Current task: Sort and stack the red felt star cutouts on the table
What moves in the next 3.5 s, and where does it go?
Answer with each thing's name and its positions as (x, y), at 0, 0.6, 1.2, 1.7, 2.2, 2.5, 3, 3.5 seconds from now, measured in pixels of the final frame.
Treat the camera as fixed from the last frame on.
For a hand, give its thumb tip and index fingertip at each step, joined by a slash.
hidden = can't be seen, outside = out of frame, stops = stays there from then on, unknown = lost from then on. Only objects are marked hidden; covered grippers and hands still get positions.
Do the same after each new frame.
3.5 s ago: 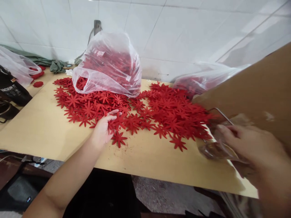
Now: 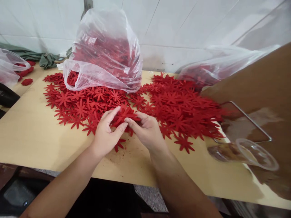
small stack of red felt stars: (123, 117) (120, 117) (122, 124) (121, 126) (121, 125) (120, 129) (118, 120) (121, 122)
left hand: (126, 123)/(124, 108) (118, 115)/(122, 114) (119, 116)/(126, 116) (124, 121)/(128, 120) (123, 120)/(126, 119) (120, 119)/(127, 117) (117, 116)/(120, 113) (112, 114)/(117, 114)
right hand: (125, 119)/(124, 120) (122, 123)/(123, 118) (117, 121)/(118, 118) (241, 139)/(263, 143) (232, 145)/(256, 151) (200, 128)/(199, 127) (116, 125)/(115, 122) (126, 119)/(128, 120)

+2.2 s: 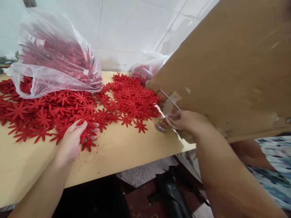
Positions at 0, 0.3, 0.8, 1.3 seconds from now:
left hand: (88, 123)/(91, 120) (85, 122)/(92, 119) (82, 120)/(85, 117) (77, 119)/(83, 117)
right hand: (164, 121)/(174, 122) (141, 115)/(141, 115) (83, 129)/(82, 126) (90, 121)/(93, 121)

